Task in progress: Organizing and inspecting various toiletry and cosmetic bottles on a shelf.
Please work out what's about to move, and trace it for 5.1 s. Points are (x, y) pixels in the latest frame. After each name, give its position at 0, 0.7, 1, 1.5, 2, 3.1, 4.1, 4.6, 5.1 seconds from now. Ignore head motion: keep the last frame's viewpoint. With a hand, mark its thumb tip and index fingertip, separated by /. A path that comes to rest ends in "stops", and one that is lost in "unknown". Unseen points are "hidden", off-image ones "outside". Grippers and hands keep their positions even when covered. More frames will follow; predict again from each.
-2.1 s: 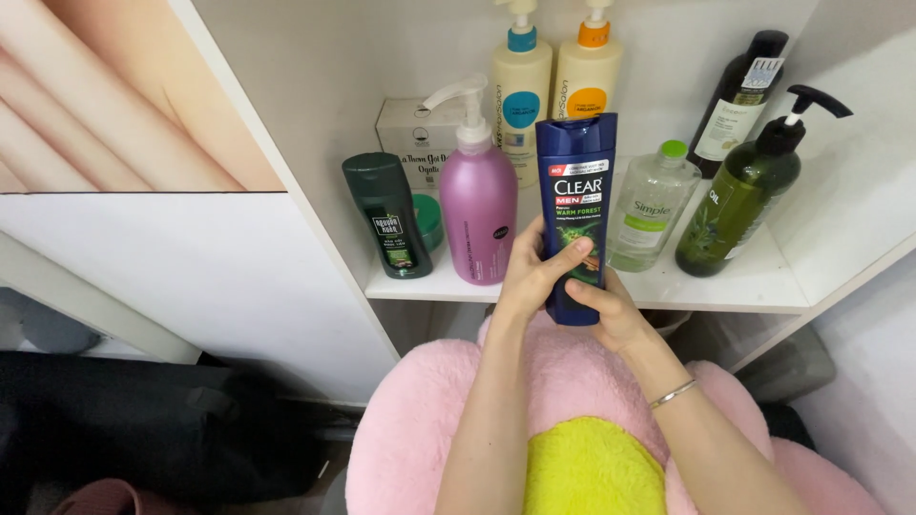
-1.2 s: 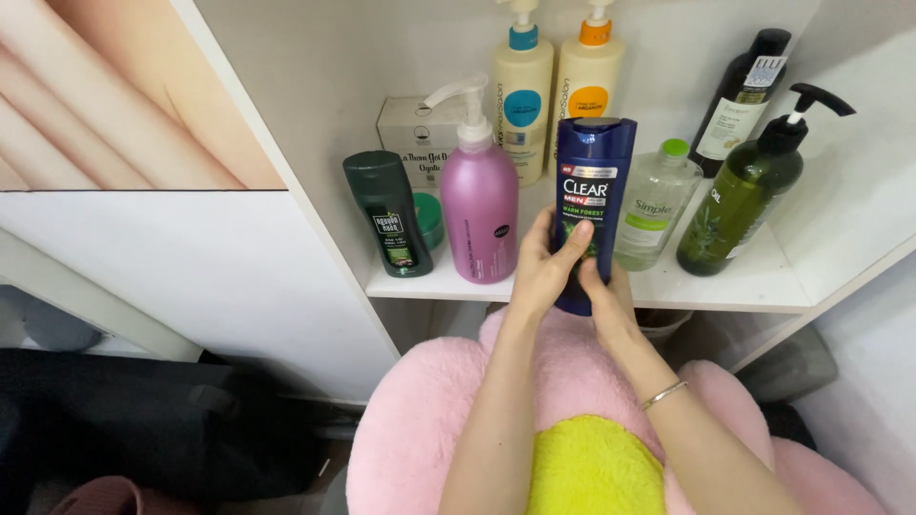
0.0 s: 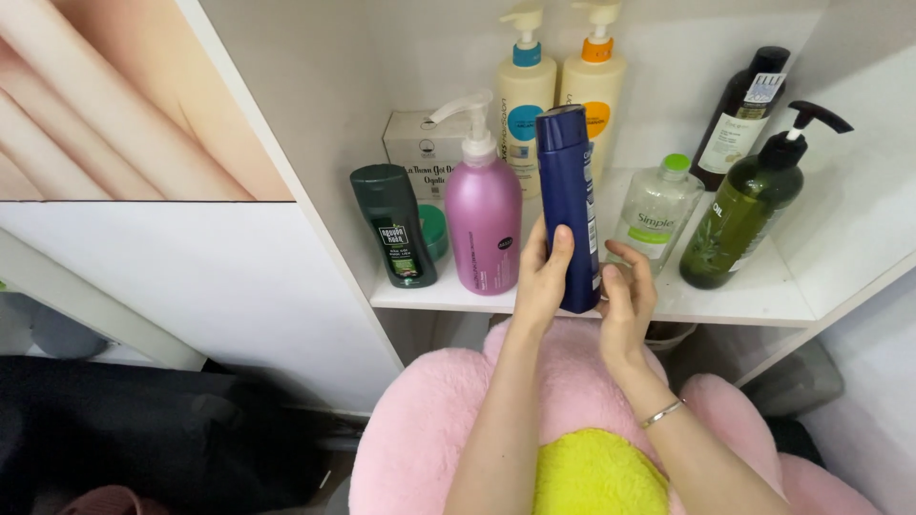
dark blue Clear Men shampoo bottle: (570, 209) (569, 215) (566, 212) (576, 218) (596, 216) (561, 212) (588, 216) stops
left hand: (567, 229)/(561, 206) (569, 233)/(559, 207) (578, 235)/(546, 202) (585, 238)/(548, 204) (570, 239)/(569, 213) (581, 239)/(545, 193) (564, 240)/(557, 204) stops
right hand: (609, 268)/(610, 246) (604, 250)/(581, 262) (601, 248)/(574, 264) (585, 266)/(569, 262) (641, 255)/(580, 262) (570, 278)/(564, 268) (636, 251)/(561, 269) (655, 242)/(556, 270) (650, 243)/(568, 273)

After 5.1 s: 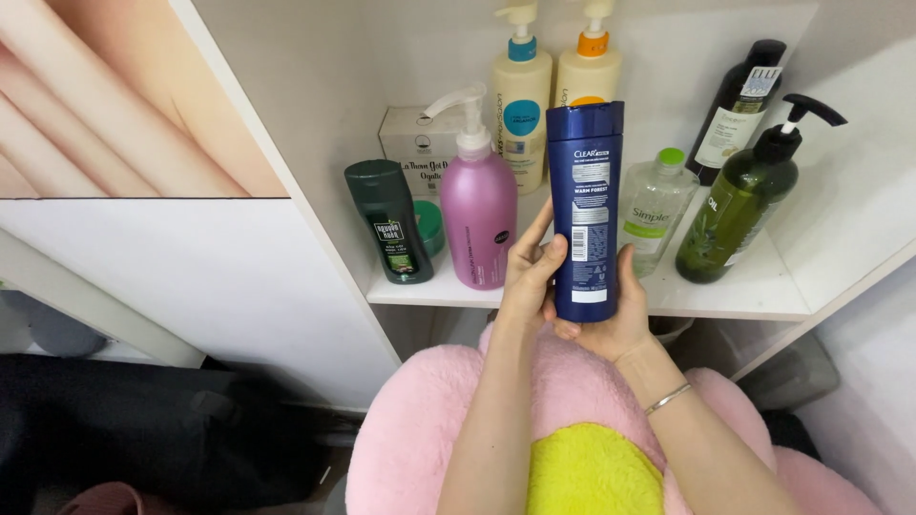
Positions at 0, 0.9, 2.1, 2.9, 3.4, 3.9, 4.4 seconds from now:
dark blue Clear Men shampoo bottle: (585, 213) (584, 212) (595, 211) (594, 212) (605, 210) (599, 215) (588, 217)
left hand: (559, 239)/(549, 199) (556, 232)/(550, 198) (602, 231)/(588, 186) (602, 232)/(585, 185) (584, 227)/(578, 189) (578, 228)/(589, 191) (579, 228)/(592, 195)
right hand: (650, 236)/(567, 267) (633, 240)/(568, 266) (632, 246)/(589, 256) (633, 243)/(590, 258) (637, 241)/(590, 255) (635, 244)/(589, 259) (626, 250)/(584, 264)

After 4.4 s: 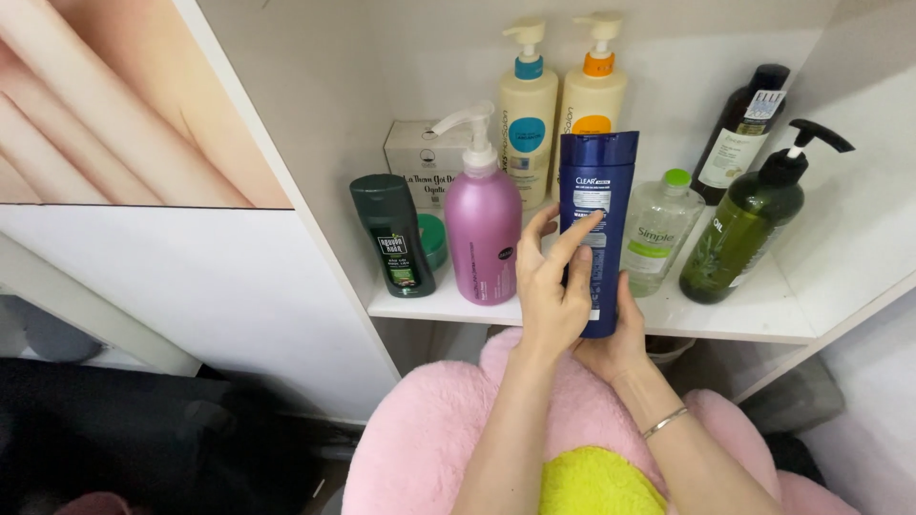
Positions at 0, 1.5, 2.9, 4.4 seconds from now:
left hand: (587, 245)/(601, 213) (587, 242)/(576, 203) (578, 241)/(565, 214) (588, 244)/(551, 198)

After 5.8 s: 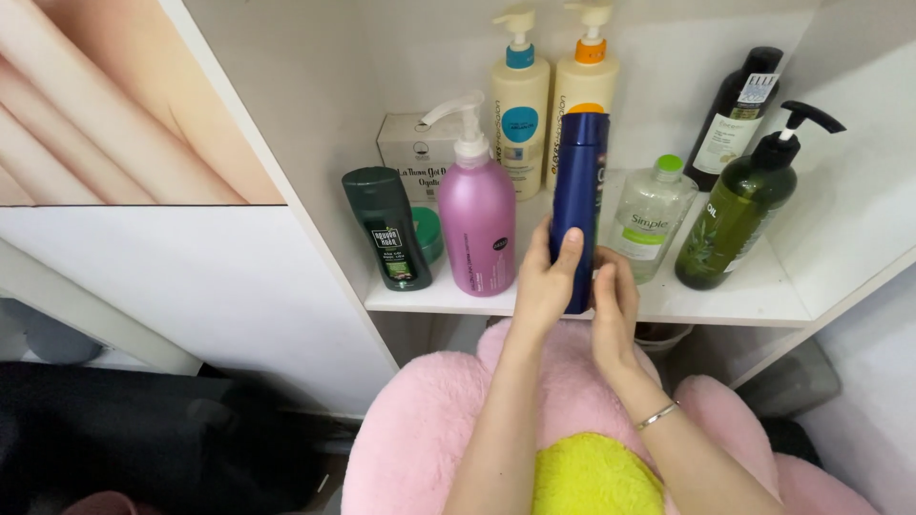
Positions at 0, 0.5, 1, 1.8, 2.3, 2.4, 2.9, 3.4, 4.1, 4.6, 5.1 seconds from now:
dark blue Clear Men shampoo bottle: (578, 213) (565, 220) (564, 221) (589, 228) (586, 213) (586, 212) (577, 204) stops
clear Simple bottle with green cap: (650, 220) (650, 220) (650, 220) (654, 225) (640, 219) (642, 219) (663, 213) (672, 208) (581, 229) (571, 222) (577, 229)
left hand: (578, 228)/(559, 214) (523, 212)/(568, 232) (576, 241)/(570, 236) (605, 258)/(572, 213) (609, 266)/(564, 219) (606, 268)/(561, 223) (603, 247)/(546, 200) (663, 269)/(612, 206) (522, 237)/(559, 232) (517, 242)/(564, 220) (522, 247)/(556, 230)
right hand: (608, 265)/(590, 253) (636, 262)/(611, 244) (621, 258)/(612, 249) (604, 264)/(690, 234) (601, 258)/(645, 239) (603, 257)/(643, 237) (636, 242)/(656, 231) (624, 249)/(695, 230) (535, 340)/(573, 277) (564, 313)/(588, 236) (562, 302)/(581, 238)

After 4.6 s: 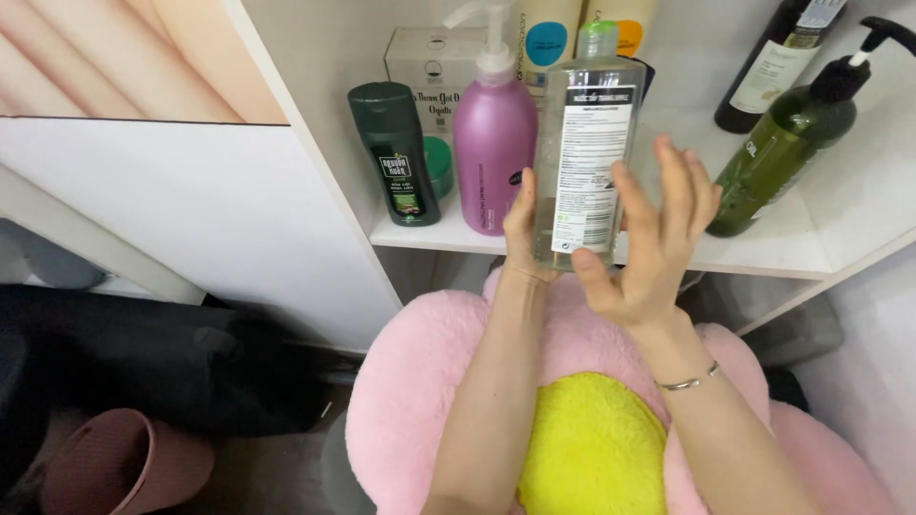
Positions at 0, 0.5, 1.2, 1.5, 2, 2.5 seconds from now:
clear Simple bottle with green cap: (590, 154) (597, 161) (631, 170) (629, 170) (624, 171) (620, 172)
left hand: (529, 175)/(582, 152) (534, 182)/(571, 166) (571, 198)/(615, 153) (570, 197)/(615, 153) (567, 185)/(614, 155) (561, 188)/(605, 160)
right hand: (578, 245)/(611, 163) (574, 236)/(602, 167) (588, 227)/(645, 152) (581, 230)/(630, 157) (574, 231)/(632, 156) (575, 232)/(643, 153)

